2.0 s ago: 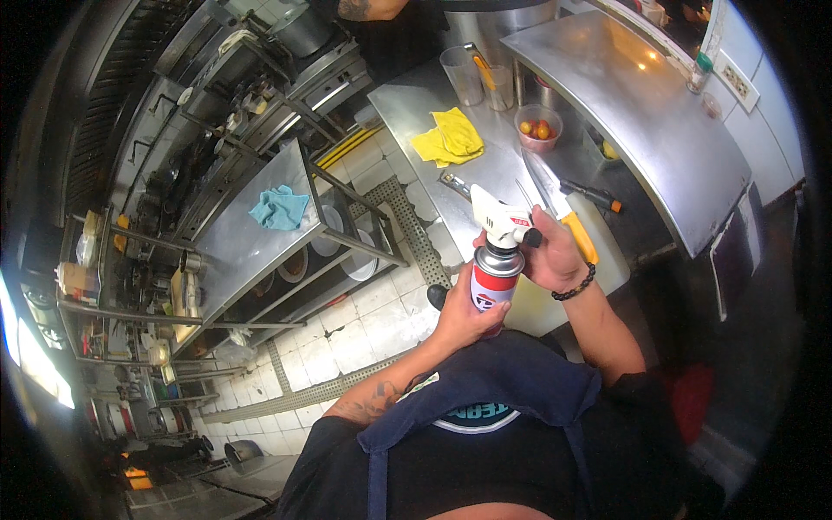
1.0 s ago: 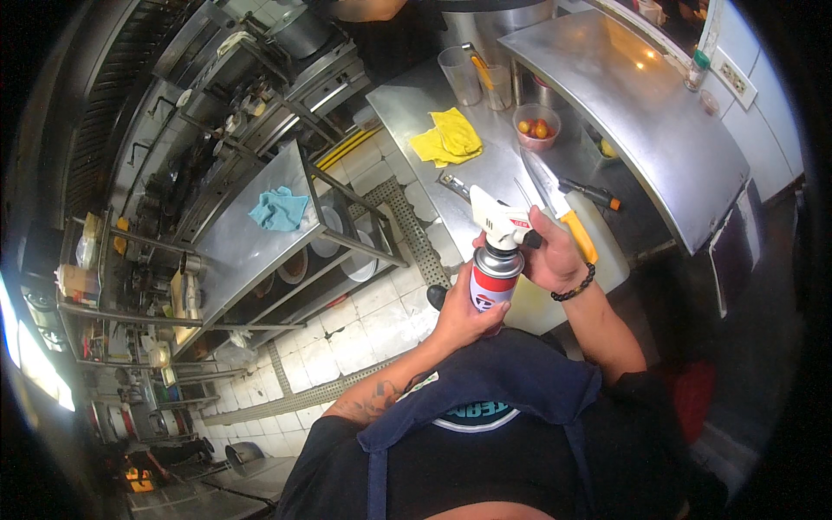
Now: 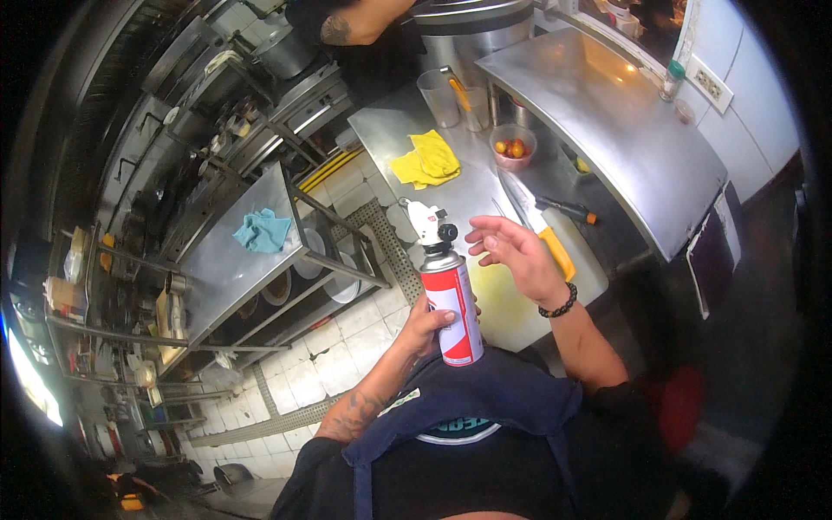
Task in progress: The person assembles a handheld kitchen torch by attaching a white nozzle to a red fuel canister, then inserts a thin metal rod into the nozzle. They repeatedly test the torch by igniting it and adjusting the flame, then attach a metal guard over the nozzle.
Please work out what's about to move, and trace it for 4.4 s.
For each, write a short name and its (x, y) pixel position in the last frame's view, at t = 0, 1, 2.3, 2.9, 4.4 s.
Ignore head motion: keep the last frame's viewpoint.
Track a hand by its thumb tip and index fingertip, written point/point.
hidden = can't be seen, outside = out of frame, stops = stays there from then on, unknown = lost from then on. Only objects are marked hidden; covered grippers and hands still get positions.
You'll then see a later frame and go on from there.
kitchen torch with white head and red canister: (443, 273) (476, 282) stops
left hand: (453, 316)/(464, 286) (488, 335)/(444, 280) (487, 338)/(452, 290) stops
right hand: (488, 239)/(472, 226) (532, 212)/(448, 244) (535, 217)/(447, 244) stops

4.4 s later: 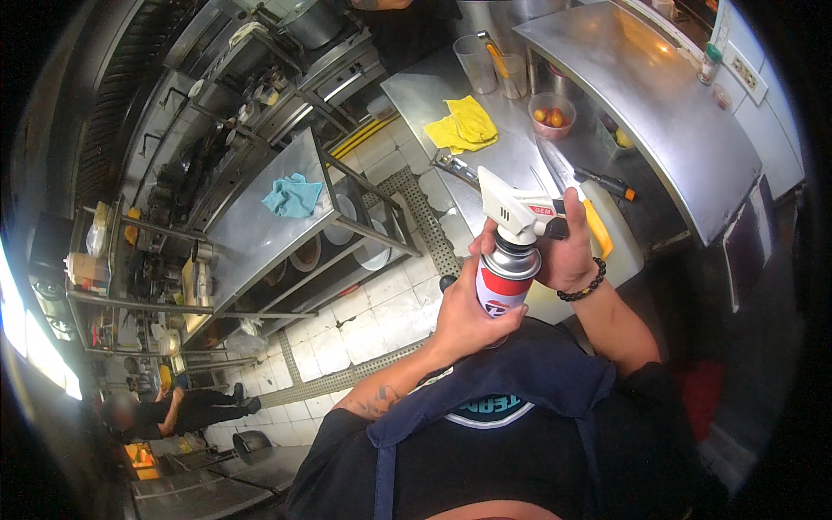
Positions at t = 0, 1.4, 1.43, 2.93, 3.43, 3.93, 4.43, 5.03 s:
kitchen torch with white head and red canister: (511, 251) (524, 265) (524, 266) (488, 241) stops
left hand: (522, 309)/(490, 257) (524, 311)/(491, 262) (524, 312)/(490, 262) (507, 284)/(485, 258) stops
right hand: (579, 183)/(486, 212) (603, 217)/(510, 255) (603, 217)/(510, 256) (512, 171)/(468, 202) (509, 172)/(468, 200) (512, 172)/(470, 199) (514, 170)/(470, 197) (523, 171)/(474, 203)

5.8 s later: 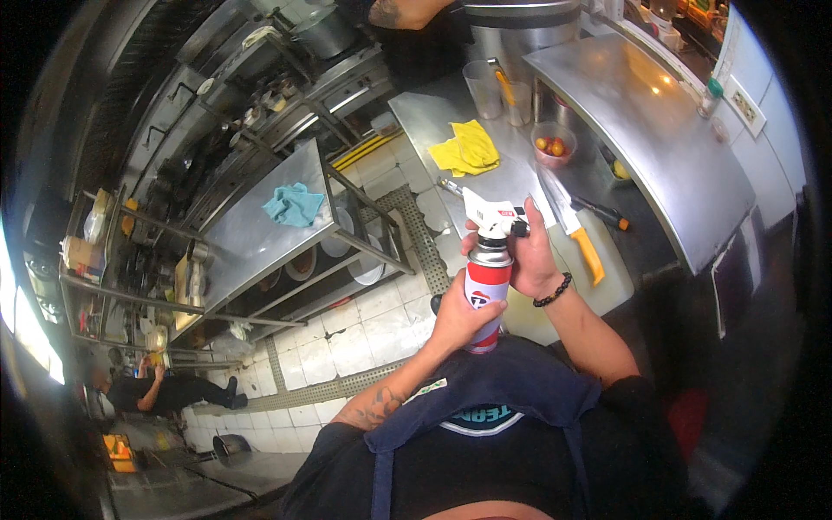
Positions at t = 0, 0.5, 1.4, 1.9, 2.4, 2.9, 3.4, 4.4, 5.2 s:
kitchen torch with white head and red canister: (489, 261) (486, 260) (489, 263) (489, 264) (489, 260) (505, 249) (512, 250) (527, 253) (524, 256)
long thin metal wire rod: (555, 247) hidden hidden hidden hidden (556, 256) (564, 288) (609, 403) (626, 388)
left hand: (501, 303)/(483, 276) (482, 285)/(480, 261) (491, 297)/(475, 264) (492, 300)/(475, 263) (492, 303)/(479, 265) (532, 275)/(516, 246) (502, 270)/(482, 208) (513, 231)/(521, 218) (513, 231)/(522, 218)
right hand: (531, 198)/(472, 219) (513, 240)/(517, 219) (524, 220)/(521, 237) (515, 227)/(516, 239) (516, 235)/(525, 238) (558, 287)/(563, 286) (578, 323)/(578, 323) outside/(605, 493) (636, 500)/(620, 467)

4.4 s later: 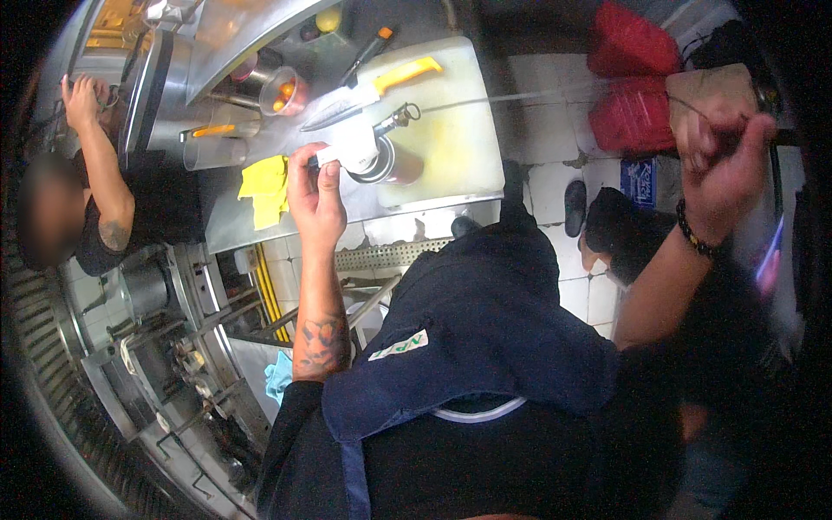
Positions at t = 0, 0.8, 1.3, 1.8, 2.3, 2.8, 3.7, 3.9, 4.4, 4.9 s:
long thin metal wire rod: (591, 86) (574, 60) (570, 54) (541, 41) (536, 51) (537, 48) (539, 52) (541, 63) (525, 39) (533, 55)
left hand: (334, 161)/(324, 147) (334, 161)/(323, 146) (335, 159)/(325, 147) (336, 161)/(325, 146) (338, 159)/(328, 147) (336, 159)/(327, 145) (339, 158)/(329, 143) (338, 159)/(328, 146) (340, 157)/(330, 144) (365, 158)/(340, 131)
right hand: (773, 131)/(717, 120) (736, 79)/(687, 88) (725, 65)/(680, 74) (684, 45)/(631, 32) (620, 57)/(578, 38) (590, 44)/(550, 30) (503, 54)/(492, 53) (503, 59)/(490, 54) (490, 46)/(472, 36) (471, 74)/(454, 72)

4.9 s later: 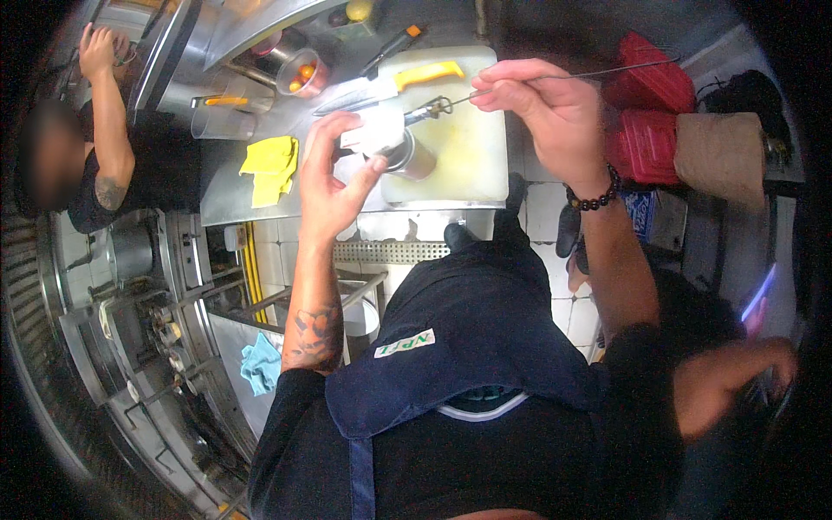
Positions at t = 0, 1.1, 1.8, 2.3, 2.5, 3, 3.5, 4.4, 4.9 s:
long thin metal wire rod: (562, 77) (574, 80) (569, 87) (567, 97) (570, 96) (577, 89) (572, 94) (572, 79) (573, 112)
left hand: (380, 150)/(359, 120) (406, 154)/(394, 118) (409, 155)/(395, 118) (407, 158)/(393, 117) (409, 155)/(396, 115) (404, 157)/(387, 119) stops
right hand: (500, 84)/(483, 80) (516, 86)/(506, 96) (526, 82)/(508, 91) (515, 97)/(508, 101) (513, 97)/(509, 107) (499, 96)/(492, 104) (498, 99)/(491, 110) (507, 84)/(499, 98) (502, 112)/(493, 110)

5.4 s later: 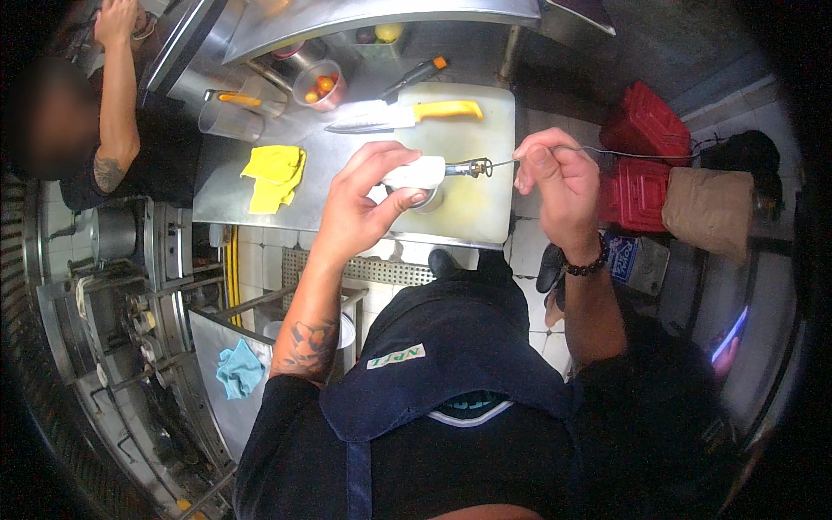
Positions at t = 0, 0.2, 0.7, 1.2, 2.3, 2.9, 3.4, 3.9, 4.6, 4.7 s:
long thin metal wire rod: (594, 149) (593, 156) (592, 157) (543, 113) (576, 113) (573, 107) (572, 105) (570, 104) (575, 100) (582, 106)
left hand: (423, 199)/(414, 156) (424, 197)/(414, 158) (425, 195)/(413, 157) (434, 199)/(407, 163) (421, 201)/(395, 169) stops
right hand: (533, 145)/(516, 162) (531, 150)/(517, 162) (533, 159)/(519, 159) (509, 125)/(500, 123) (573, 113)/(572, 97) (561, 102)/(571, 97) (559, 99)/(570, 94) (554, 99)/(566, 94) (565, 103)/(571, 89) (574, 109)/(579, 91)

